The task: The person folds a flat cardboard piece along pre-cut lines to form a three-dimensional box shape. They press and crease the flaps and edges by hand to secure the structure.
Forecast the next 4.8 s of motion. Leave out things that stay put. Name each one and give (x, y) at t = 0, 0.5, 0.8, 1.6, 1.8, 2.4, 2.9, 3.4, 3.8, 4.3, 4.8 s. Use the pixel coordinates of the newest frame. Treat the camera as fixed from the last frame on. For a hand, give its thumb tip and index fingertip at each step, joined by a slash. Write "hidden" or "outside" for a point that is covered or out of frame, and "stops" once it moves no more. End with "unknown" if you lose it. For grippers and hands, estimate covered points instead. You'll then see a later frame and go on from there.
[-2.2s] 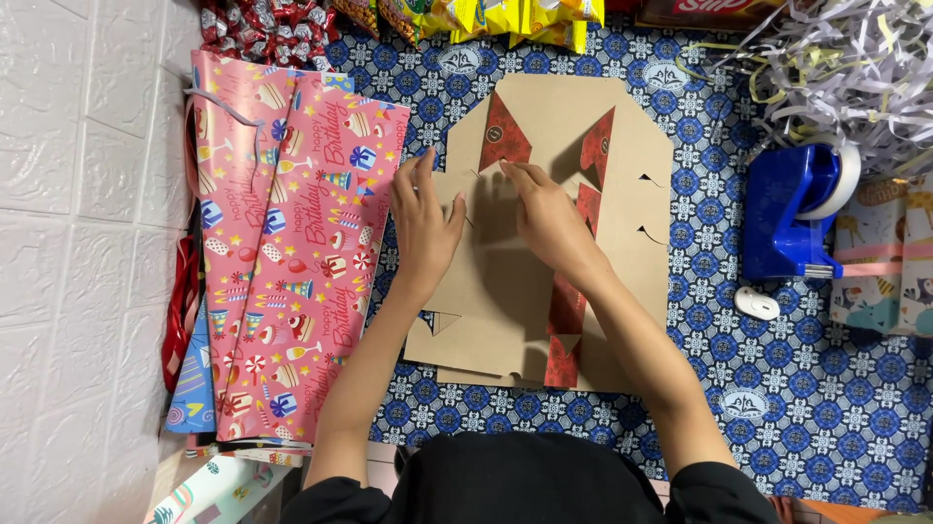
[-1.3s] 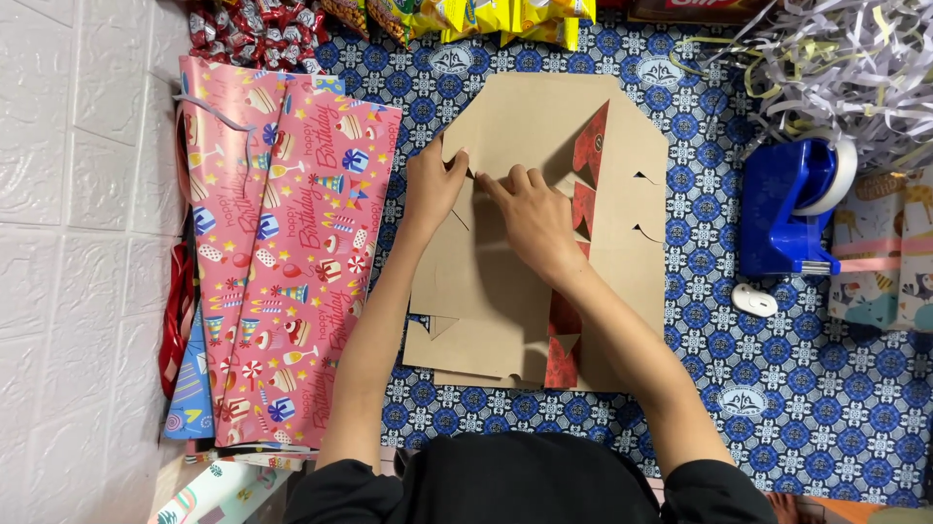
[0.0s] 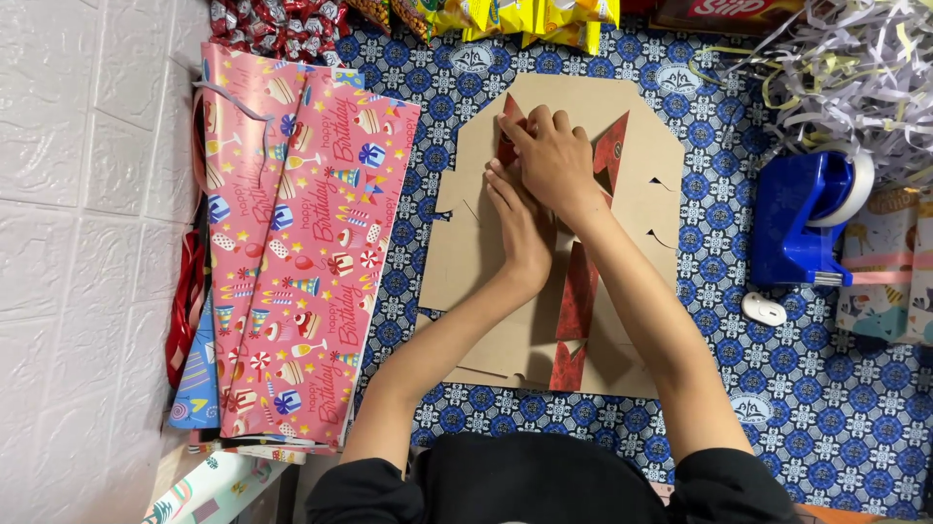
left hand: (535, 208)/(509, 172) (540, 210)/(515, 173) (547, 209)/(514, 172) (562, 220)/(537, 177) (532, 224)/(531, 224) (498, 200)/(496, 181) (511, 208)/(498, 185) (513, 213)/(498, 187) (511, 211)/(498, 190) (502, 218)/(510, 191) (502, 217)/(501, 198)
right hand: (518, 150)/(506, 125) (523, 152)/(507, 124) (523, 154)/(510, 131) (493, 157)/(517, 112) (495, 159)/(520, 111) (497, 156)/(523, 124) (503, 138)/(523, 123) (504, 121)/(524, 114) (516, 107)/(527, 110) (519, 92)/(529, 96) (521, 90)/(532, 95)

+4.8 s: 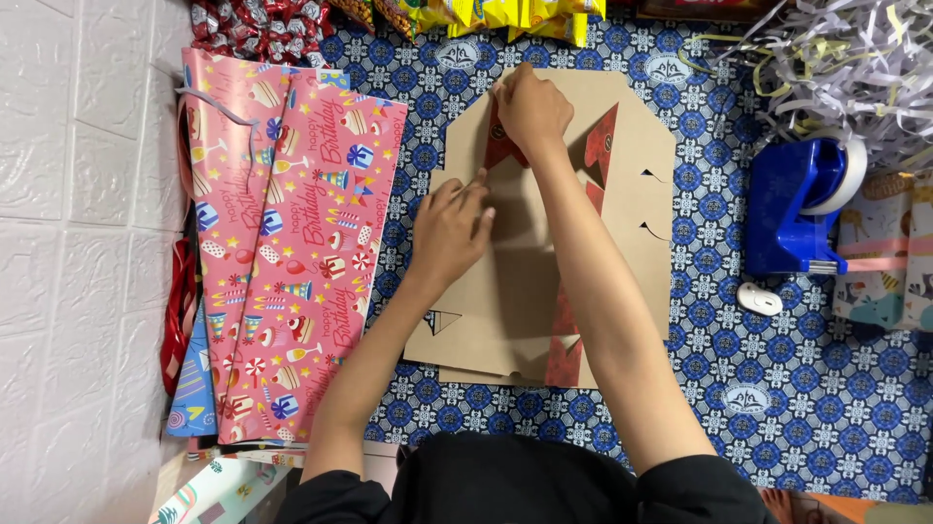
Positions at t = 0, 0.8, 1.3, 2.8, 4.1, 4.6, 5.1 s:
left hand: (489, 214)/(487, 194) (466, 211)/(453, 190) (502, 239)/(485, 189) (508, 274)/(499, 221) (499, 269)/(498, 226) (503, 273)/(498, 218) (495, 252)/(493, 234)
right hand: (506, 83)/(517, 87) (520, 213)/(503, 196) (526, 199)/(508, 180) (490, 205)/(490, 190) (501, 220)/(488, 204) (507, 210)/(495, 189) (511, 238)/(494, 206)

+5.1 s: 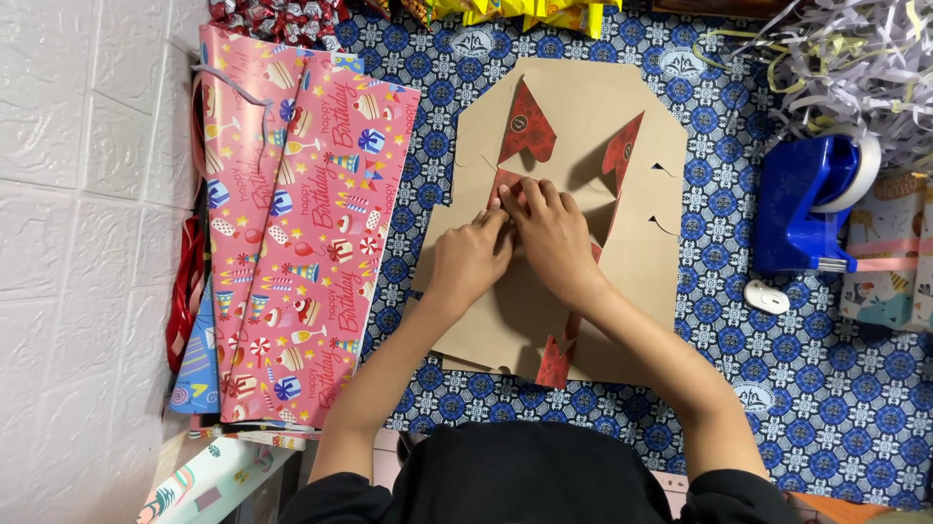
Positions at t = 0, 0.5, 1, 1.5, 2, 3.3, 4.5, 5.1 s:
brown and red die-cut cardboard box blank: (536, 236) (544, 228) (557, 222) (562, 218) stops
left hand: (505, 241)/(504, 223) (449, 243)/(436, 215) (492, 267)/(480, 216) (542, 300)/(511, 232) (563, 305)/(533, 239) (581, 297)/(549, 254) (584, 320)/(539, 271) (534, 317)/(537, 272)
right hand: (521, 228)/(506, 195) (539, 208)/(519, 183) (527, 225)/(518, 190) (529, 218)/(517, 192) (559, 204)/(519, 190) (502, 224)/(517, 180) stops

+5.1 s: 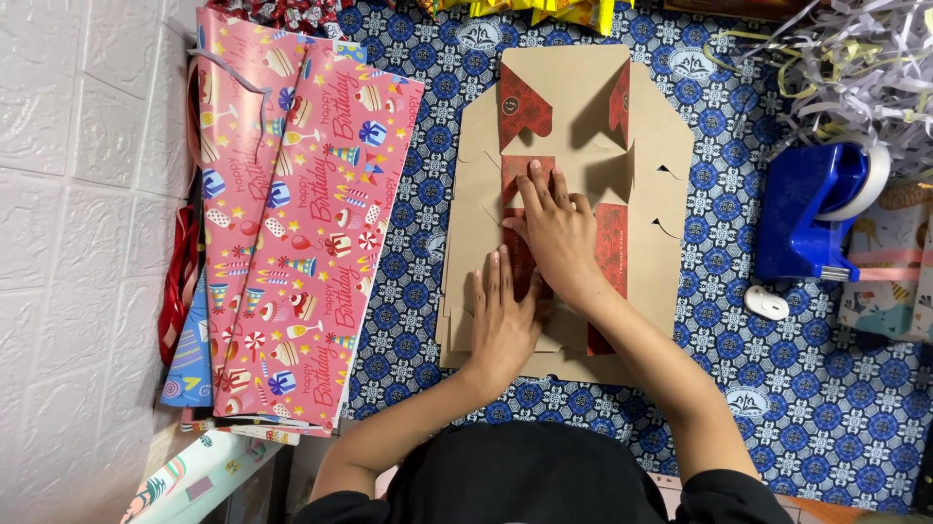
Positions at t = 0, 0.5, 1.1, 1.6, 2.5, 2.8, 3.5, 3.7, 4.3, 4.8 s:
left hand: (534, 317)/(538, 273) (536, 312)/(536, 269) (538, 319)/(534, 277) (539, 320)/(531, 281) (549, 317)/(539, 273) (548, 320)/(533, 272) (536, 351)/(510, 293) (478, 319)/(473, 290) (453, 325)/(441, 302) (458, 332)/(446, 303)
right hand: (505, 223)/(522, 179) (506, 216)/(530, 175) (523, 257)/(506, 235) (519, 241)/(508, 213) (534, 254)/(512, 232) (534, 258)/(510, 229) (531, 251)/(510, 217) (536, 255)/(511, 218) stops

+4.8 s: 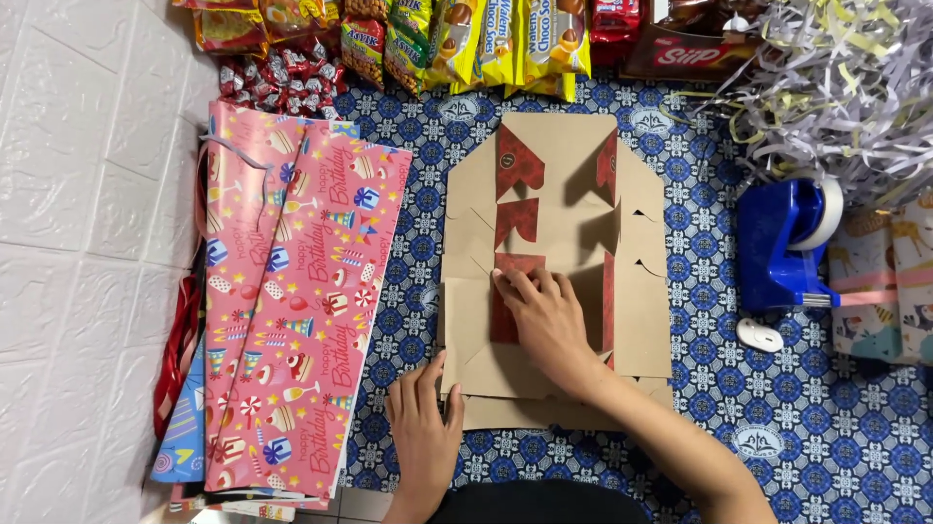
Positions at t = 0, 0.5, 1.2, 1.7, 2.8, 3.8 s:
left hand: (456, 386)/(442, 357) (491, 399)/(483, 361) (508, 405)/(516, 371) (549, 412)/(524, 363) (525, 419)/(539, 407) (495, 397)/(500, 380)
right hand: (527, 306)/(500, 271) (529, 309)/(500, 272) (524, 300)/(500, 274) (519, 301)/(499, 274) (495, 349)/(499, 272) (492, 347)/(498, 272)

